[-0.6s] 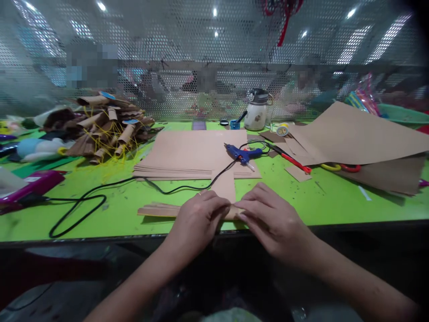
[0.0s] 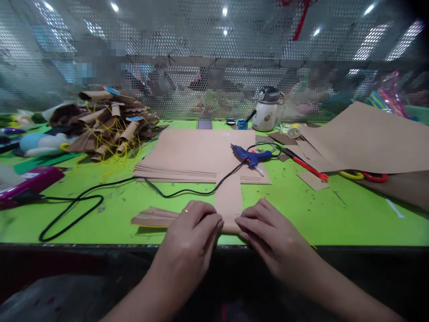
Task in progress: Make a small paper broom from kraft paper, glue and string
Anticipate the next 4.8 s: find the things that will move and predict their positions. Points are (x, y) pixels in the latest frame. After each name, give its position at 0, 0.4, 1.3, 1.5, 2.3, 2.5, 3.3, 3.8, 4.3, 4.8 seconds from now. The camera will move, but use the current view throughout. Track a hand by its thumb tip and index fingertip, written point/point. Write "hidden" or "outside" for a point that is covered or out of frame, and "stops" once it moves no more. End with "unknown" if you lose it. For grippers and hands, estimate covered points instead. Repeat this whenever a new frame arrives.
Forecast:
kraft paper broom with yellow string: (194, 223) (192, 225) (196, 221) (197, 220) (194, 216) (195, 214) (201, 204) (203, 199) (197, 221) (198, 216)
kraft paper wrapping strip: (229, 199) (228, 201) (225, 202) (225, 200) (225, 198) (225, 196) (226, 191) (227, 190) (228, 212) (229, 208)
left hand: (219, 225)/(227, 225) (213, 233)/(226, 223) (220, 222)/(214, 227) (219, 220)/(217, 221) (221, 218)/(217, 218) (220, 217)/(219, 213) (220, 206)/(218, 212) (221, 206)/(219, 204) (216, 228)/(215, 232) (224, 230)/(225, 217)
right hand: (246, 232)/(233, 231) (246, 232)/(234, 232) (241, 221)/(240, 224) (241, 217)/(241, 222) (245, 221)/(242, 217) (245, 215)/(242, 217) (243, 208)/(238, 208) (239, 204)/(241, 205) (248, 229)/(244, 231) (248, 223)/(244, 225)

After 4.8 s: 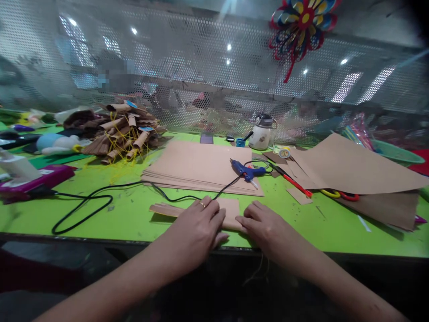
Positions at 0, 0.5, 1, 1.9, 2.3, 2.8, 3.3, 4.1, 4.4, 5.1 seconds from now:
kraft paper broom with yellow string: (201, 219) (203, 217) (204, 211) (204, 207) (206, 204) (206, 211) (207, 210) (195, 211) (183, 226) (194, 225)
kraft paper wrapping strip: (229, 214) (228, 211) (229, 208) (227, 207) (227, 206) (225, 216) (224, 214) (210, 221) (196, 236) (203, 234)
left hand: (224, 232)/(224, 221) (223, 218)/(221, 221) (219, 211)/(222, 208) (222, 208)/(215, 214) (217, 211)/(216, 212) (215, 217)/(212, 222) (217, 213)/(216, 216) (227, 229)/(234, 220) (219, 254)/(216, 222) (225, 248)/(230, 238)
right hand: (244, 227)/(240, 230) (246, 223)/(242, 226) (244, 216)/(241, 219) (239, 217)/(238, 218) (238, 210)/(240, 215) (238, 224)/(237, 224) (239, 220)/(239, 225) (244, 253)/(230, 238) (246, 285)/(231, 260) (257, 282)/(249, 276)

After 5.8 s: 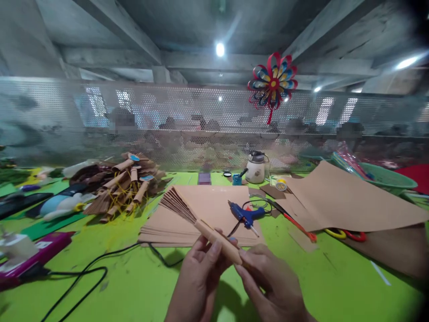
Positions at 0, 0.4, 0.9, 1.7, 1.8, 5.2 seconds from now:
kraft paper broom with yellow string: (210, 234) (205, 218) (209, 216) (205, 221) (208, 224) (215, 234)
kraft paper wrapping strip: (213, 237) (208, 220) (210, 217) (205, 220) (207, 223) (212, 231)
left hand: (225, 241)/(221, 232) (218, 220)/(219, 221) (223, 221)/(222, 218) (213, 219)/(214, 220) (213, 220)/(215, 222) (221, 227)/(221, 227)
right hand: (244, 270)/(239, 260) (232, 244)/(230, 240) (232, 237)/(229, 235) (258, 214)/(251, 211) (267, 191)/(261, 194) unknown

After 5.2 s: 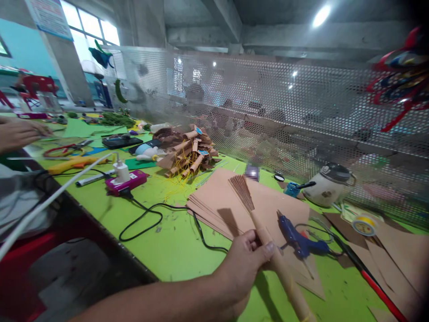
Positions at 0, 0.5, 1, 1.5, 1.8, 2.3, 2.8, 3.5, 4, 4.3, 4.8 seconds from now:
kraft paper broom with yellow string: (268, 246) (269, 247) (269, 243) (269, 241) (272, 240) (269, 237) (274, 243) (275, 252) (279, 246) (280, 247) (284, 253)
kraft paper wrapping strip: (265, 240) (266, 240) (266, 237) (267, 235) (269, 235) (268, 233) (272, 239) (274, 240) (277, 238) (278, 237) (281, 242)
blue hot glue gun: (297, 240) (297, 240) (297, 240) (297, 240) (298, 233) (298, 232) (295, 232) (308, 234) (364, 249) (364, 260) (349, 256)
left hand: (282, 244)/(276, 240) (283, 246)/(277, 242) (284, 246)/(277, 242) (281, 244)/(277, 243) (283, 243)/(278, 241) (283, 243)/(278, 241) (284, 245)/(280, 244) (284, 247)/(283, 240) (286, 244)/(284, 233) (283, 241)/(285, 233) (290, 247)/(290, 240)

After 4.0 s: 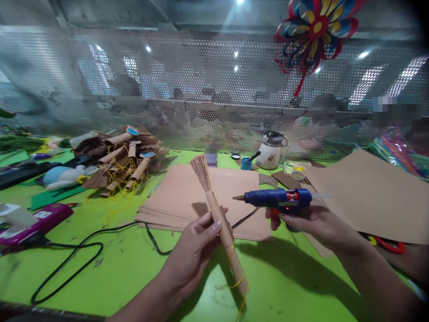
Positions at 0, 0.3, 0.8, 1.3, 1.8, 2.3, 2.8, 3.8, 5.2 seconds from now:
blue hot glue gun: (280, 199) (279, 208) (271, 209) (269, 209) (268, 211) (269, 212) (269, 212) (269, 217) (268, 216)
right hand: (281, 218)/(270, 217) (286, 223)/(274, 232) (276, 224)/(272, 235) (274, 224)/(273, 233) (275, 223)/(273, 233) (275, 225)/(277, 236) (274, 224)/(279, 236) (277, 231)/(280, 240) (275, 229)/(264, 225)

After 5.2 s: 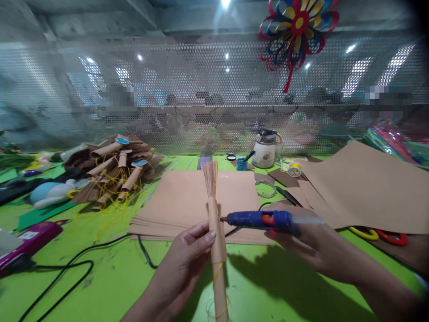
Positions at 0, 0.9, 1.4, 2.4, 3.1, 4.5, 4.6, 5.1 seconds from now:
blue hot glue gun: (262, 220) (263, 222) (265, 229) (264, 219) (264, 219) (271, 247) stops
left hand: (221, 233)/(224, 220) (220, 234)/(223, 220) (221, 233)/(222, 220) (220, 234)/(222, 220) (221, 233)/(221, 220) (217, 232)/(214, 221) stops
right hand: (269, 234)/(258, 229) (273, 236)/(258, 227) (279, 243)/(267, 245) (275, 232)/(268, 233) (272, 234)/(267, 233) (288, 258)/(267, 255) (292, 260)/(267, 256) (286, 260)/(271, 257)

